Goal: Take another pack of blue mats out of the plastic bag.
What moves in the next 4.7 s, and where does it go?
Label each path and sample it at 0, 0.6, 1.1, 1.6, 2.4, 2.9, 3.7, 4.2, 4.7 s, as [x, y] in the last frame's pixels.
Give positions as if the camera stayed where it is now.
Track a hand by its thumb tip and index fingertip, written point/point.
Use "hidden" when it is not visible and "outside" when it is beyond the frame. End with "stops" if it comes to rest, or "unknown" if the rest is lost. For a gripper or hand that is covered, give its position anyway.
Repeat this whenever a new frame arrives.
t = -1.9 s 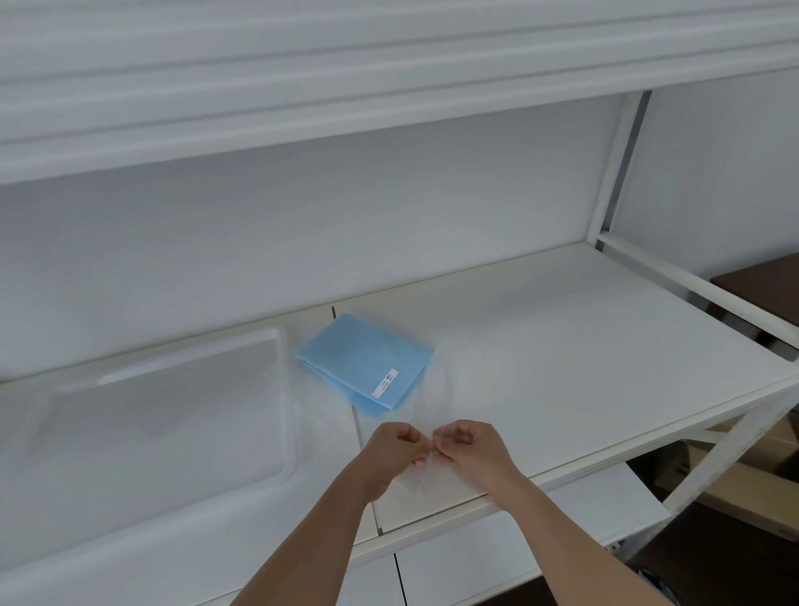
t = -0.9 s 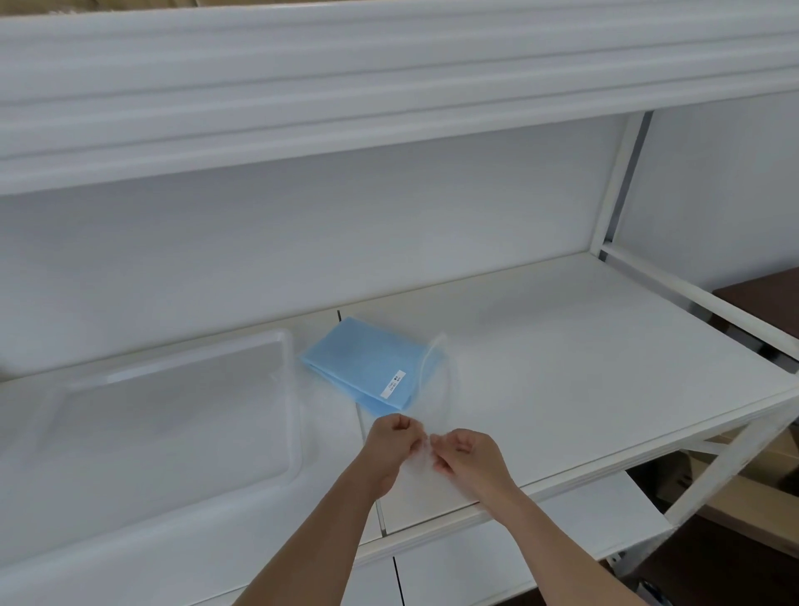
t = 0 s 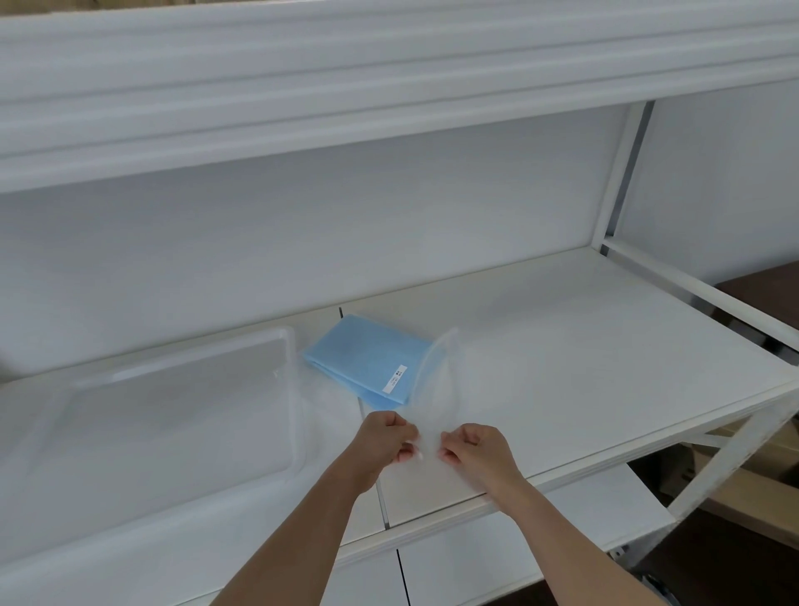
folded blue mats: [371, 361] [371, 361] [389, 372] [414, 392] [412, 395] [421, 398] [439, 405] [434, 401] [413, 404]
clear plastic bag with white label: [381, 392] [385, 385] [399, 398] [429, 422] [424, 423] [428, 425] [440, 422] [435, 411] [358, 386]
left hand: [419, 435]/[415, 433] [422, 413]/[405, 399] [453, 406]/[463, 389] [414, 386]/[409, 373] [396, 424]/[376, 402] [397, 422]/[378, 404] [361, 409]/[326, 397] [344, 371]/[347, 373] [250, 349]/[251, 347]
right hand: [442, 437]/[443, 455] [453, 441]/[464, 453] [488, 417]/[487, 410] [471, 426]/[479, 417] [451, 411]/[464, 427] [461, 421]/[463, 419] [482, 410]/[491, 400] [493, 406]/[493, 389] [479, 405]/[463, 386]

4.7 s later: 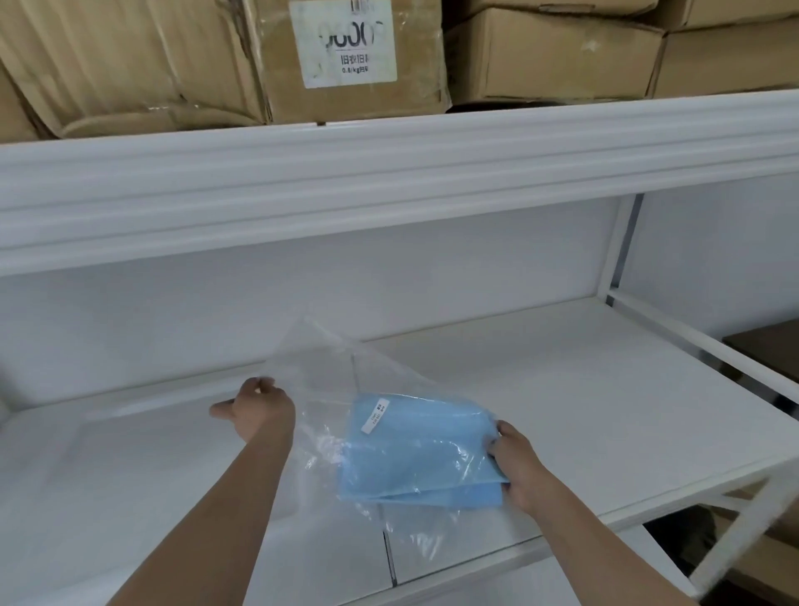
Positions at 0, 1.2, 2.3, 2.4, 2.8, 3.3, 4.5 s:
folded blue mats: [422, 451] [484, 448] [491, 382] stops
clear plastic bag with white label: [368, 431] [319, 443] [360, 463] [360, 465] [375, 466] [393, 478] [402, 486]
left hand: [265, 390]/[266, 387] [405, 477]/[365, 430] [378, 457]/[371, 462] [378, 459]/[375, 468] [393, 448]/[361, 409] [389, 479]/[357, 440] [479, 413]/[478, 422]
right hand: [489, 456]/[472, 434] [548, 463]/[542, 455] [453, 457]/[462, 462] [448, 458]/[458, 462] [471, 454]/[487, 463] [497, 437]/[501, 442] [484, 448]/[482, 453]

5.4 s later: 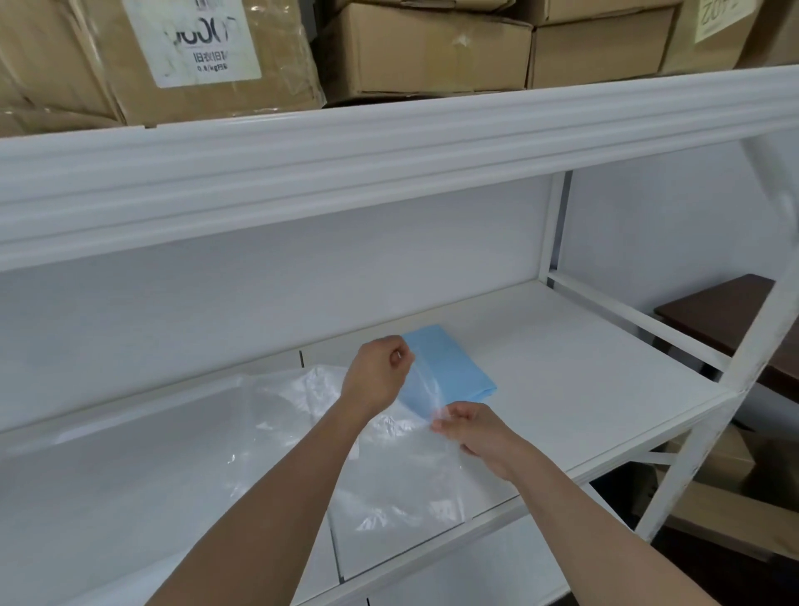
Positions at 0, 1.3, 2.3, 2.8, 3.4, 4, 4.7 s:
clear plastic bag with white label: [356, 450] [448, 501] [510, 585] outside outside outside outside
left hand: [408, 352]/[404, 365] [422, 403]/[425, 414] [452, 485]/[458, 490] [667, 580]/[612, 537] outside [756, 540]/[737, 500] outside
right hand: [431, 422]/[430, 417] [547, 442]/[549, 448] [608, 571]/[589, 562] outside/[791, 568] outside outside outside

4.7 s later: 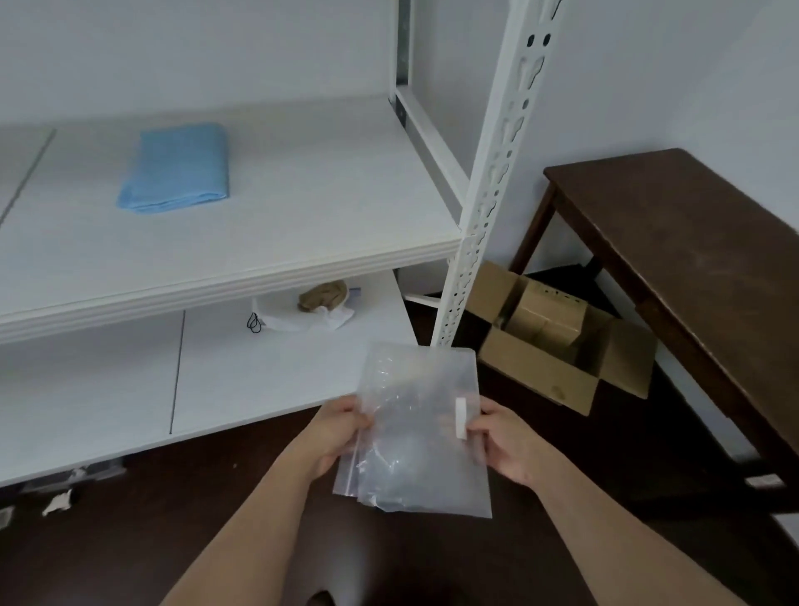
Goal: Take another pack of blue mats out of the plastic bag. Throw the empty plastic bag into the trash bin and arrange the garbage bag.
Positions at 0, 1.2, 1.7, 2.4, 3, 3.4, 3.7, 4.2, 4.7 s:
clear plastic bag with white label: [416, 430] [403, 458] [394, 469] stops
left hand: [369, 423]/[377, 419] [356, 464]/[362, 450] [381, 471]/[394, 462] [349, 451]/[351, 442] [354, 465]/[360, 478] [351, 468]/[366, 486] [356, 467]/[369, 490] [369, 480]/[369, 486] [376, 464]/[378, 460]
right hand: [464, 428]/[446, 401] [427, 455]/[442, 442] [401, 454]/[418, 434] [417, 440]/[413, 434] [442, 439]/[443, 448] [436, 444]/[432, 453] [431, 455]/[429, 459] [429, 461]/[428, 463] [432, 464]/[430, 466]

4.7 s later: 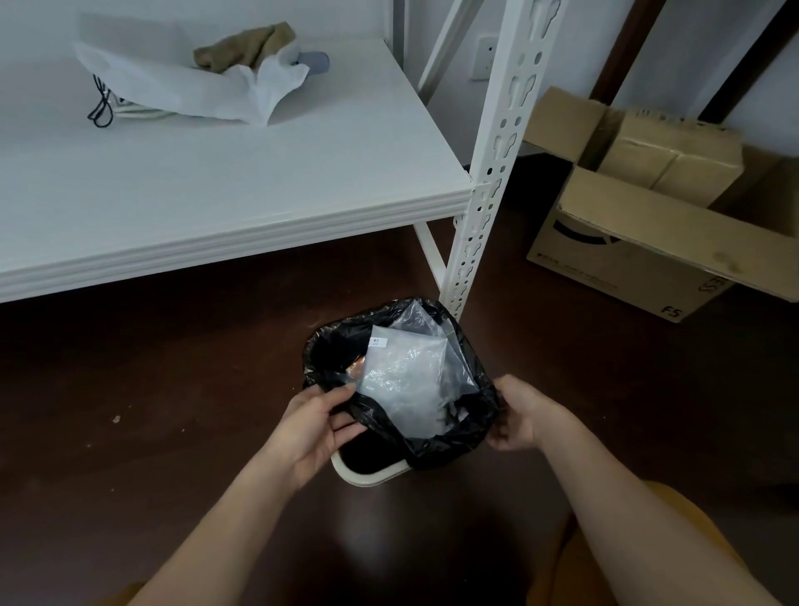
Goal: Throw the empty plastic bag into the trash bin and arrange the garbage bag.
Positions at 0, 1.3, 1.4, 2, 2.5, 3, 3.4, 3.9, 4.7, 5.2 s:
black garbage bag with purple drawstrings: [404, 384] [404, 380] [403, 377] [394, 375] [386, 364] [399, 367] [397, 367] [397, 365] [393, 387] [396, 399]
left hand: [358, 388]/[363, 382] [316, 355]/[317, 375] [304, 344]/[318, 367] [297, 356]/[304, 348] [284, 319]/[292, 314] [271, 322]/[279, 319] [296, 344]/[275, 358] [284, 333]/[280, 356] [386, 305]/[358, 217] [439, 343]/[430, 326]
right hand: [484, 398]/[480, 400] [477, 318]/[489, 329] [469, 308]/[482, 317] [453, 306]/[453, 306] [461, 287]/[458, 274] [508, 285]/[504, 264] [504, 301]/[506, 331] [501, 289]/[493, 307] [446, 285]/[422, 234] [404, 303]/[380, 279]

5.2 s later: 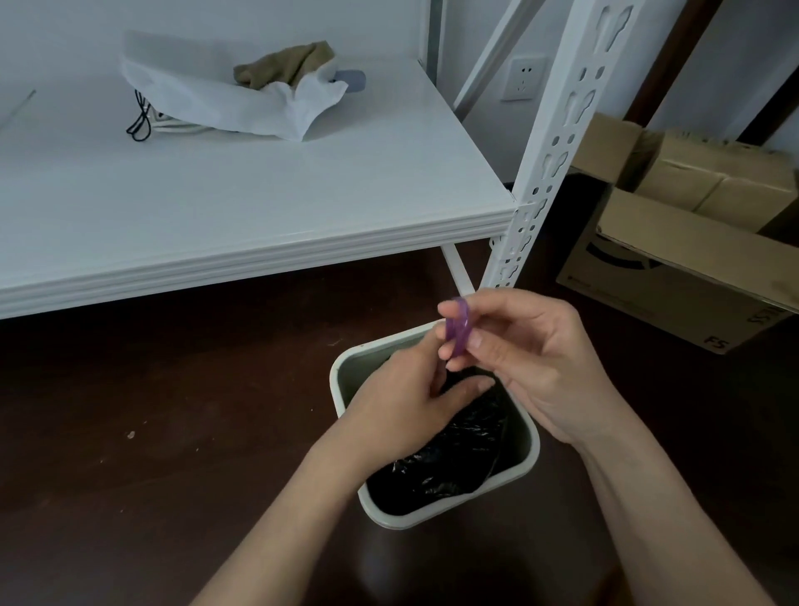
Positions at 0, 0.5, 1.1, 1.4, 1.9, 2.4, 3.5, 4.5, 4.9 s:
black garbage bag with purple drawstrings: [447, 444] [441, 440] [435, 427] stops
left hand: [490, 378]/[477, 357] [443, 339]/[450, 368] [414, 316]/[443, 307] [418, 338]/[436, 335] [421, 363]/[419, 347] [419, 373]/[421, 359] [413, 360]/[414, 361] [403, 333]/[406, 363] [391, 347]/[393, 374]
right hand: [461, 334]/[435, 307] [445, 325]/[428, 316] [542, 265]/[532, 267] [534, 271]/[522, 280] [502, 293]/[475, 321] [441, 337]/[414, 350] [460, 320]/[440, 342] [484, 314]/[471, 340] [487, 321]/[475, 345]

